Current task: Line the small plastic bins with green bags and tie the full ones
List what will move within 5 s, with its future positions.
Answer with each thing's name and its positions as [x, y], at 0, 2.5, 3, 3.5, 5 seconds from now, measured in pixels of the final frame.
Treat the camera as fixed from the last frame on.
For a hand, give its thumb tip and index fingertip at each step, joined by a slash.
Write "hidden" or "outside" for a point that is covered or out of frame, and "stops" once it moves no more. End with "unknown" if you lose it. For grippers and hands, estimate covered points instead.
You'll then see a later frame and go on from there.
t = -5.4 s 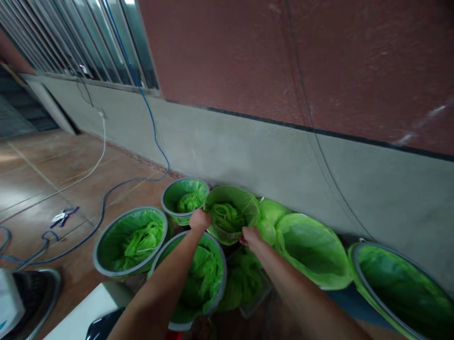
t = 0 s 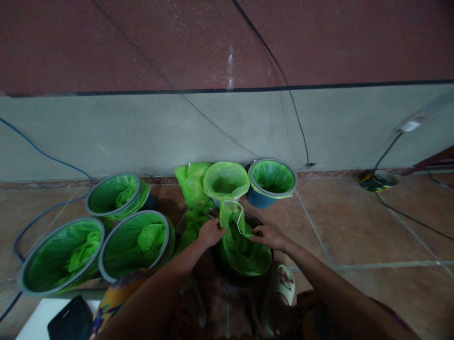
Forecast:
left hand: [225, 229]/[223, 229] [242, 231]/[239, 226] [251, 224]/[252, 222] unknown

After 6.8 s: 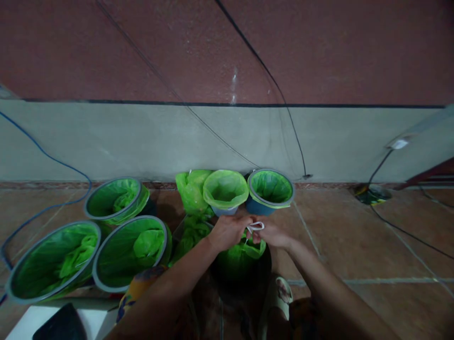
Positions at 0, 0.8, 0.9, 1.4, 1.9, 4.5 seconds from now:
left hand: [246, 226]/[249, 231] [221, 233]/[221, 233] [223, 233]/[220, 234] [248, 225]/[244, 228] [248, 229]/[251, 233] [246, 256]/[244, 226]
right hand: [246, 229]/[245, 231] [260, 227]/[267, 232] [261, 227]/[266, 232] [253, 219]/[245, 217] [245, 224]/[241, 211] [245, 243]/[245, 246]

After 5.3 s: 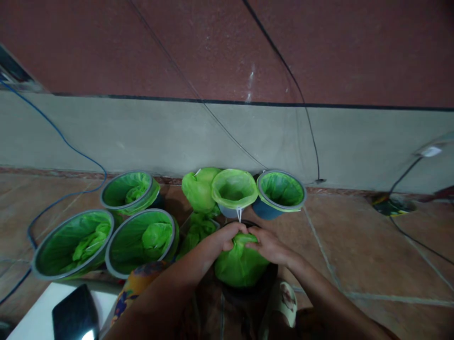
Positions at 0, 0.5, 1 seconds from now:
green drawstring trash bag: [241, 262] [250, 259] [247, 259]
right hand: [245, 246]/[243, 239] [251, 226]/[248, 229] [244, 252]/[240, 228]

